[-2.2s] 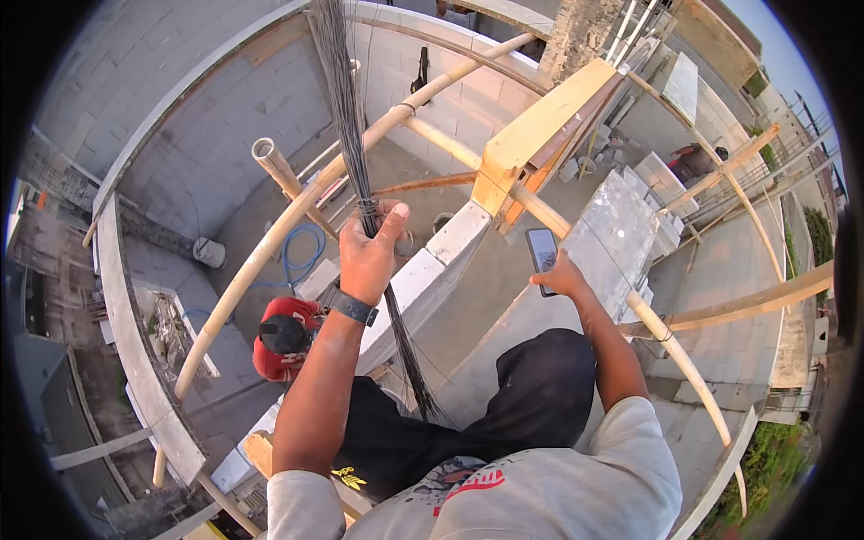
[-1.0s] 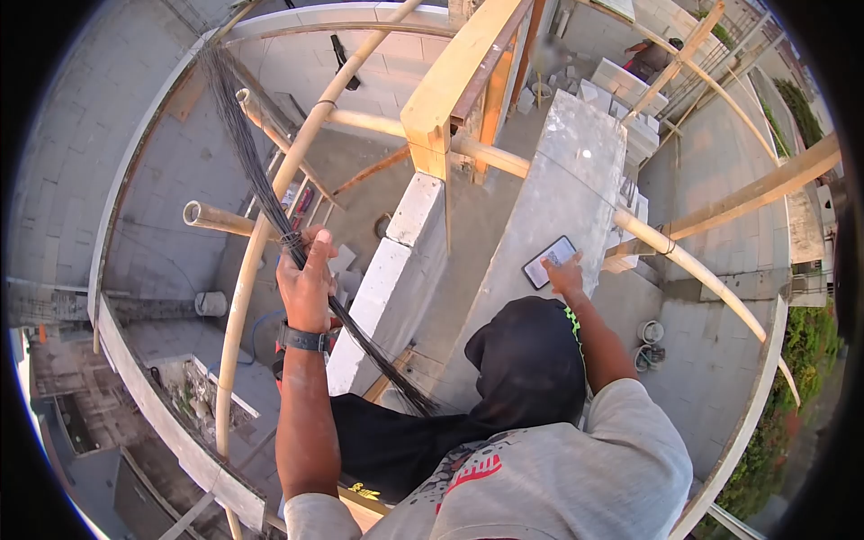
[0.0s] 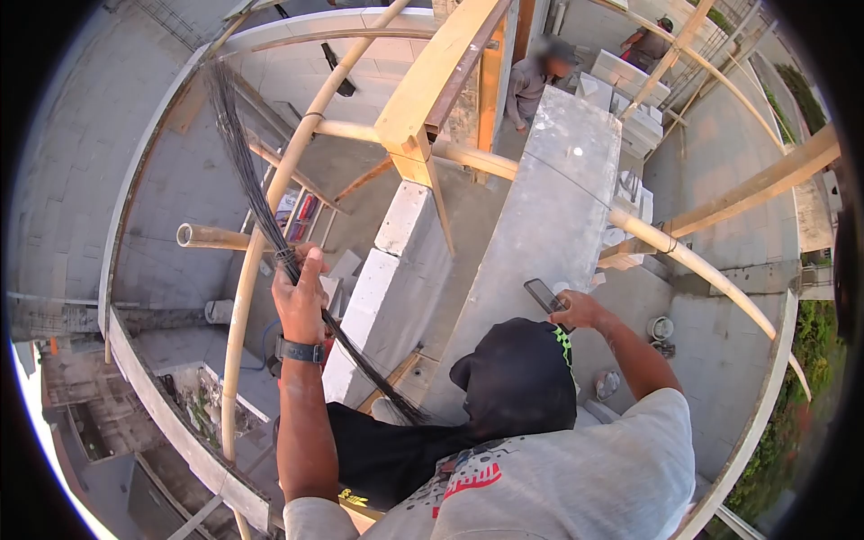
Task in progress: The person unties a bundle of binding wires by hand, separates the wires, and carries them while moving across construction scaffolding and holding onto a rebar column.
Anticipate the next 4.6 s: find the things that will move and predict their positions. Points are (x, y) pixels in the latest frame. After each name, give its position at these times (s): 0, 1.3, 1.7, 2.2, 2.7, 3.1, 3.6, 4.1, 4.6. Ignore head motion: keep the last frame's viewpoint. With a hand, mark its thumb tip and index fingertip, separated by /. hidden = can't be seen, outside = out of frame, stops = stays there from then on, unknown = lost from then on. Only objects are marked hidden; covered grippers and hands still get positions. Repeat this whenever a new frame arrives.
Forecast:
bundle of dark binding wires: (286, 259) (392, 223) (416, 220) (456, 221) (459, 209) (479, 209) (493, 219) (514, 242) (502, 242)
black smartphone: (545, 297) (590, 290) (592, 283) hidden hidden hidden hidden hidden hidden
left hand: (314, 251)/(315, 252) (420, 236)/(410, 237) (439, 234)/(430, 231) (475, 241)/(462, 229) (450, 218)/(467, 226) (463, 219)/(493, 243) (481, 230)/(489, 258) (495, 249)/(516, 267) (493, 247)/(501, 255)
right hand: (553, 320)/(559, 302) (579, 295)/(597, 294) (580, 286)/(601, 276) (599, 271)/(616, 271) (543, 203)/(537, 200) (468, 157)/(461, 174) (512, 115)/(492, 140) (642, 91)/(599, 89) (684, 103)/(644, 108)

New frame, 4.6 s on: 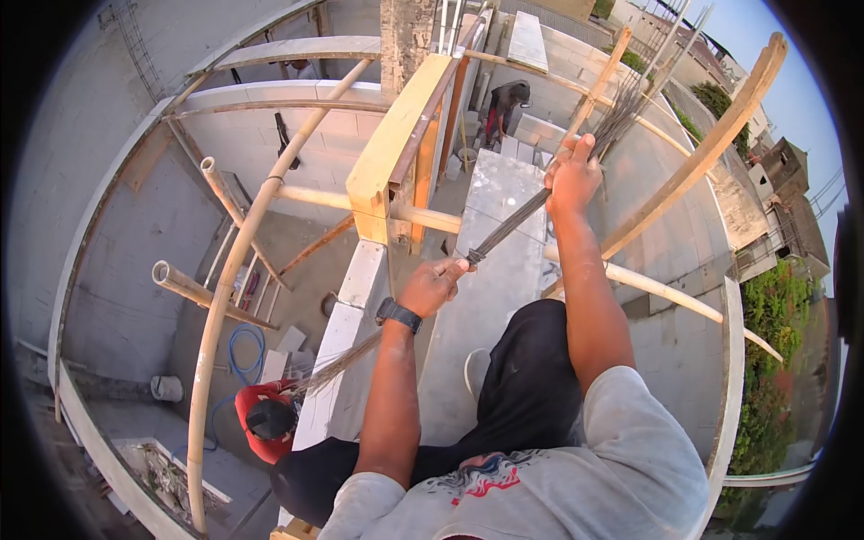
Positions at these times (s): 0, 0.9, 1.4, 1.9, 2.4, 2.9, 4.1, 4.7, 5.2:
bundle of dark binding wires: (474, 256) (430, 292) (432, 278) (436, 286) (446, 311) (447, 312) (483, 320) stops
black smartphone: hidden hidden (537, 280) (551, 283) (543, 286) (522, 282) (512, 286) stops
left hand: (467, 261)/(471, 273) (427, 294)/(442, 304) (432, 289)/(437, 302) (440, 294)/(432, 310) (457, 309)/(449, 323) (457, 314)/(448, 326) (491, 326)/(478, 332) (490, 325)/(477, 335) (492, 323)/(480, 328)
right hand: (592, 133)/(565, 145) (567, 124)/(539, 130) (590, 121)/(553, 126) (551, 300)/(576, 278) (545, 304)/(545, 271) (523, 298)/(528, 269) (522, 303)/(530, 300) stops

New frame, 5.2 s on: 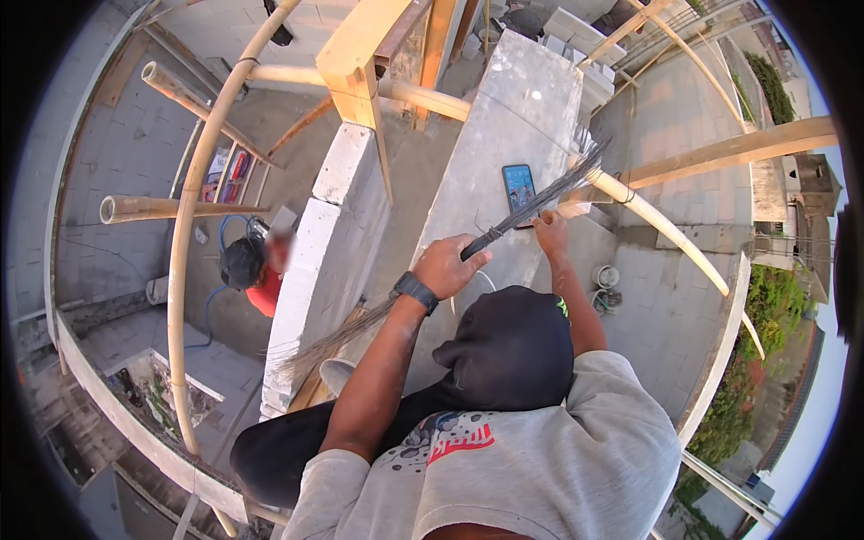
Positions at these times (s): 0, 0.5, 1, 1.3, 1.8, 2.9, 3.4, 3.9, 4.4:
bundle of dark binding wires: (479, 243) (476, 219) (453, 209) (432, 206) (375, 194) (307, 192) (290, 235) (303, 240) (331, 246)
left hand: (489, 254)/(475, 254) (487, 233)/(476, 217) (472, 215)/(471, 200) (440, 218)/(434, 210) (378, 207)/(367, 201) (179, 251)/(184, 242) (143, 287)/(158, 267) (138, 319)/(140, 300) (146, 294)/(156, 280)
right hand: (534, 219)/(542, 213) (551, 190)/(560, 185) (495, 181)/(450, 132) (457, 222)/(433, 160) (412, 202)/(432, 163) (417, 174)/(452, 124) (385, 191)/(439, 191) (395, 207)/(452, 200) (434, 200)/(492, 196)

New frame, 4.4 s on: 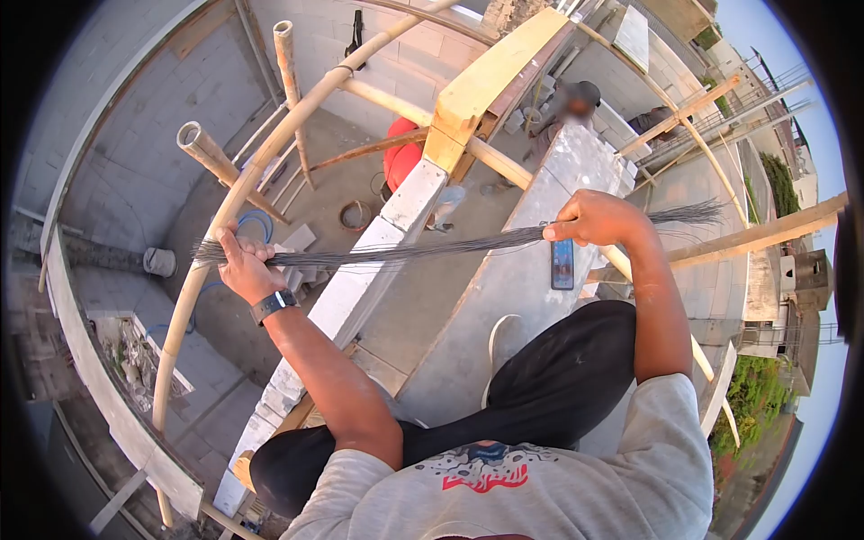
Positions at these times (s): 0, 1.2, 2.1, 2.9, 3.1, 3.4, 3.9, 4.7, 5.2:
bundle of dark binding wires: (466, 246) (514, 223) (561, 223) (552, 219) (545, 216) (539, 219) (531, 221) (498, 185) (500, 167)
left hand: (217, 231)/(231, 223) (221, 261)/(238, 252) (369, 214)/(393, 222) (378, 200)/(392, 210) (366, 197)/(381, 208) (377, 201)/(396, 210) (380, 203)/(399, 210) (375, 184)/(384, 183) (375, 163)/(386, 164)
right hand: (546, 235)/(582, 243) (547, 225)/(569, 233) (532, 253)/(533, 217) (564, 232)/(555, 228) (562, 232)/(554, 229) (551, 238)/(551, 222) (547, 241)/(543, 217) (526, 213)/(517, 205) (520, 197)/(512, 184)

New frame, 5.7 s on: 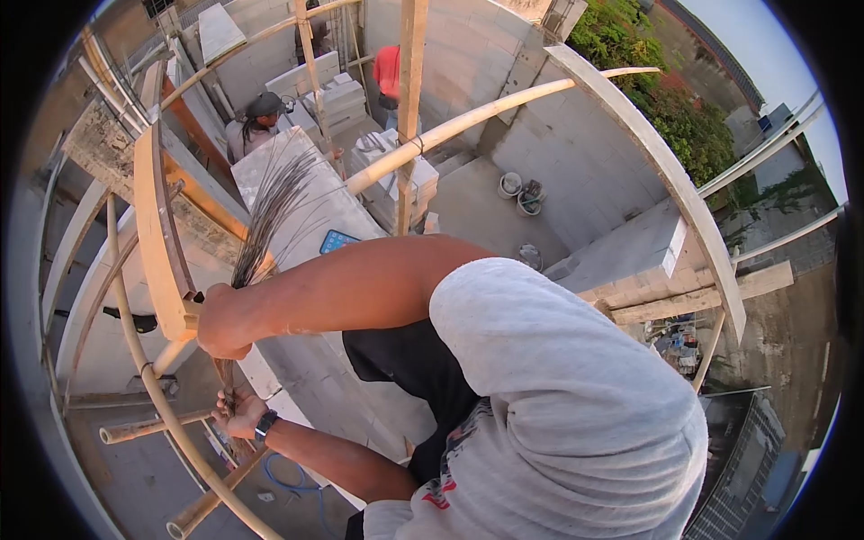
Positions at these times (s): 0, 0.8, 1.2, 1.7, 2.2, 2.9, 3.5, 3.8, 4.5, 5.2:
bundle of dark binding wires: (227, 328) (235, 345) (236, 349) (234, 346) (230, 340) (240, 341) (258, 337) (246, 340) (238, 349) (249, 360)
left hand: (210, 413)/(215, 406) (223, 412)/(227, 407) (224, 417)/(227, 414) (234, 438)/(236, 430) (230, 408)/(233, 426) (250, 352)/(256, 367) (259, 345)/(273, 344) (252, 345)/(244, 338) (244, 349)/(249, 363) (257, 347)/(259, 365)
right hand: (246, 344)/(234, 340) (247, 352)/(240, 350) (247, 354)/(243, 349) (246, 369)/(239, 344) (250, 352)/(238, 339) (257, 350)/(244, 330) (268, 331)/(251, 310) (264, 329)/(247, 314) (255, 336)/(241, 311) (261, 333)/(250, 318)

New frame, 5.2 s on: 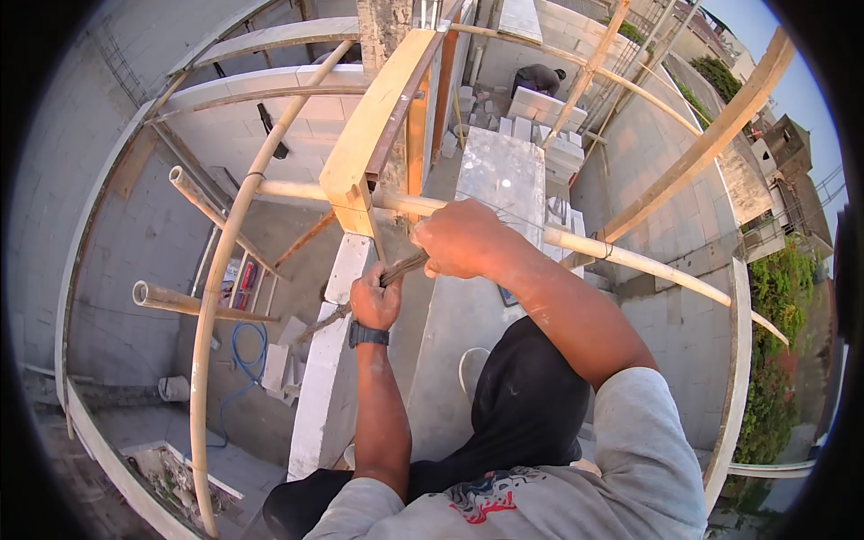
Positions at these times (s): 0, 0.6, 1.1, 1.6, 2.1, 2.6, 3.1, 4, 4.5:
bundle of dark binding wires: (391, 274) (372, 280) (377, 283) (376, 278) (380, 274) (385, 275) (385, 277) (405, 290) (407, 310)
left hand: (399, 271)/(384, 283) (377, 272)/(368, 285) (390, 267)/(380, 283) (386, 266)/(377, 281) (390, 269)/(381, 279) (395, 271)/(385, 276) (396, 276)/(386, 278) (445, 271)/(424, 278) (454, 289)/(441, 290)
right hand: (439, 272)/(442, 253) (417, 274)/(415, 266) (421, 280)/(423, 268) (419, 275)/(426, 271) (431, 271)/(426, 265) (432, 271)/(430, 266) (427, 281)/(436, 270) (452, 273)/(458, 266) (473, 279)/(467, 279)

